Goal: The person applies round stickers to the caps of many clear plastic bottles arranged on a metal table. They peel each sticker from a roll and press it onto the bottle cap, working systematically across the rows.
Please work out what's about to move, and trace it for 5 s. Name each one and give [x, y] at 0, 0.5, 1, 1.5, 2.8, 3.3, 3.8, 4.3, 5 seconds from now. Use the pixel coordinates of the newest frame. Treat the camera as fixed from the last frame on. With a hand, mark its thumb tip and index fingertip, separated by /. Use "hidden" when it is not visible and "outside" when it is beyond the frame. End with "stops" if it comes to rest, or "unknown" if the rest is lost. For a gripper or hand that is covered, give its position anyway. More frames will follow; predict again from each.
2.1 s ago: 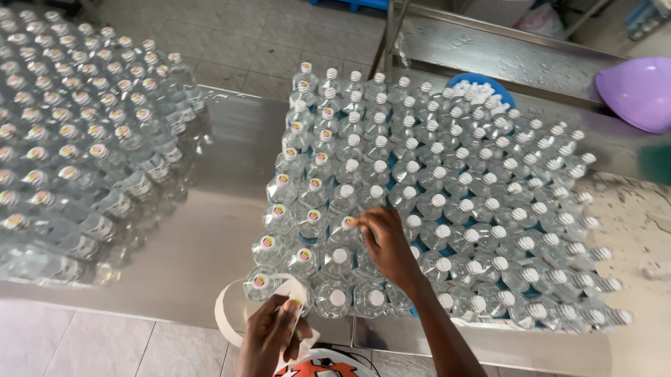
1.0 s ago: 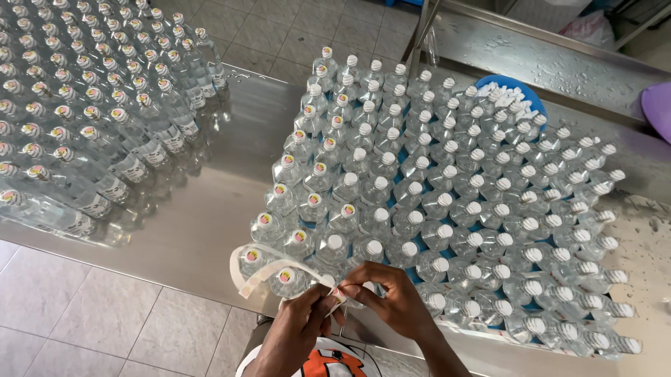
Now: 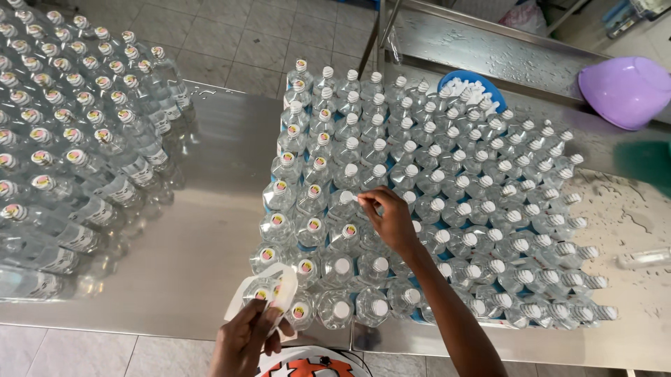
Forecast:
white sticker backing strip: [279, 287] [269, 281] [269, 283] [281, 275] [289, 301] [298, 286] [298, 284] [298, 282] [298, 273]
round colorful sticker: hidden hidden hidden hidden [339, 297] [341, 264] stops
left hand: [275, 311]/[280, 326] [265, 305]/[266, 324] [265, 304]/[266, 321] [279, 296]/[288, 312] [320, 319]/[325, 323] [292, 308]/[293, 324] [292, 308]/[297, 322] [290, 307]/[292, 323] [299, 295]/[302, 313]
right hand: [361, 202]/[357, 197] [351, 198]/[350, 196] [363, 193]/[350, 200] [364, 195]/[351, 193] [347, 301]/[346, 297] [345, 262]/[346, 263] [341, 268]/[342, 267] [350, 259]/[341, 268] [340, 280]/[335, 274]

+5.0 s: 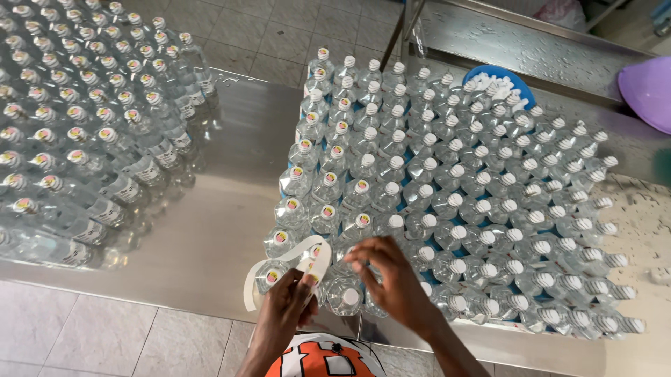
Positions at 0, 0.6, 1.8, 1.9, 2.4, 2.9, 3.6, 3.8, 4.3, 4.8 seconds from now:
white sticker backing strip: [311, 257] [317, 262] [318, 260] [318, 261] [319, 262] [318, 260] [321, 263] [322, 261] [329, 264] [321, 276]
round colorful sticker: hidden [333, 280] [352, 296] stops
left hand: [312, 278]/[314, 296] [331, 289]/[337, 296] [310, 290]/[314, 301] [310, 289]/[313, 301] [310, 289]/[312, 302] [309, 289]/[312, 303] [313, 292]/[317, 303] [314, 291]/[314, 305] [327, 288]/[325, 304] [331, 302]/[337, 314]
right hand: [353, 266]/[348, 260] [337, 295]/[337, 282] [356, 298]/[357, 297] [356, 298]/[357, 296] [353, 299]/[354, 298] [355, 300]/[355, 301] [361, 296]/[356, 303] [359, 297]/[354, 290] [354, 312]/[349, 300] [340, 306]/[339, 290]

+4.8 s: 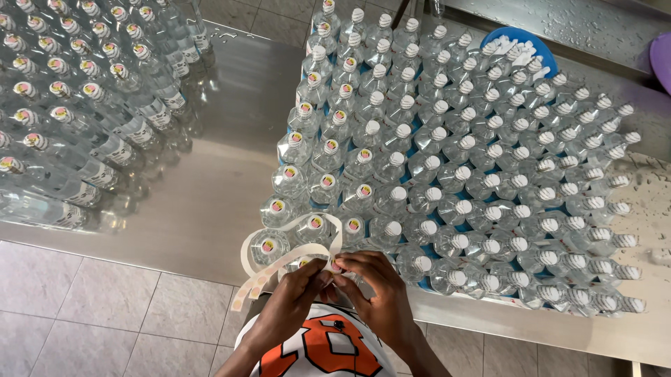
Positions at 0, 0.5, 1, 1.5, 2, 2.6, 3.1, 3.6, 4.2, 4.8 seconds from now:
white sticker backing strip: [318, 247] [321, 250] [328, 242] [335, 242] [338, 244] [343, 253] [343, 257] [330, 260] [330, 255] [336, 242]
round colorful sticker: [334, 262] [339, 271] [390, 269] stops
round colorful sticker: hidden hidden hidden hidden hidden hidden hidden [358, 292] [357, 293] [407, 228]
left hand: [327, 274]/[333, 286] [335, 280]/[334, 292] [322, 266]/[326, 278] [327, 265]/[329, 278] [331, 268]/[335, 281] [339, 281]/[339, 295] [364, 294]/[356, 311] [356, 298]/[346, 316] [356, 300]/[344, 313] [336, 275]/[332, 294]
right hand: [336, 278]/[335, 262] [351, 274]/[344, 273] [397, 272]/[394, 269] [396, 272]/[395, 269] [387, 283]/[389, 274] [407, 282]/[390, 274] [369, 310]/[370, 291] [366, 303]/[365, 295] [362, 297]/[360, 294] [414, 233]/[412, 228]

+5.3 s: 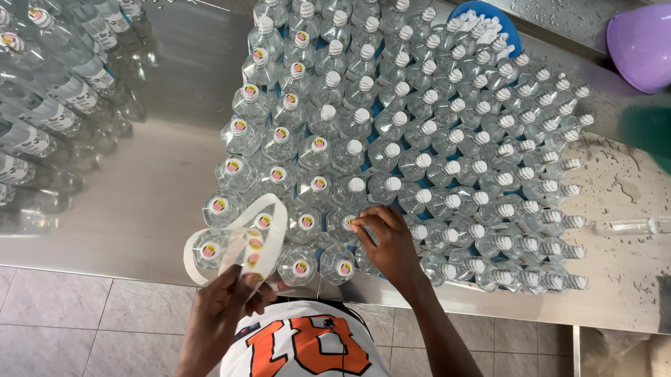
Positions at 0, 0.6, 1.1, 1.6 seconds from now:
white sticker backing strip: [262, 239] [83, 300] [18, 343] outside
left hand: [254, 281]/[255, 296] [38, 352]/[7, 364] outside outside
right hand: [354, 228]/[354, 224] [364, 226]/[352, 231] [304, 305]/[308, 244] [252, 324]/[246, 261]

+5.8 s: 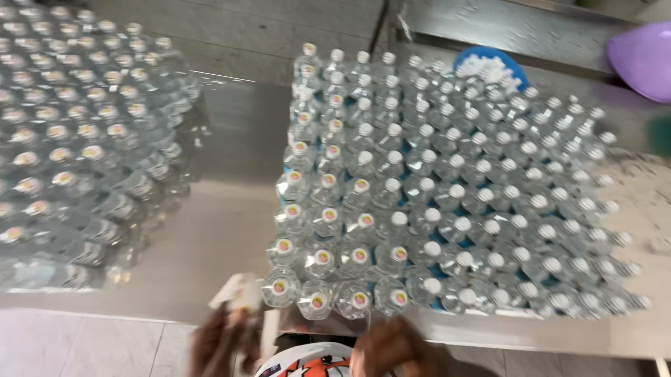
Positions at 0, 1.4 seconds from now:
white sticker backing strip: [239, 297] [307, 288]
left hand: [239, 311]/[248, 281] [355, 320]/[344, 341]
right hand: outside [366, 308]/[361, 310]

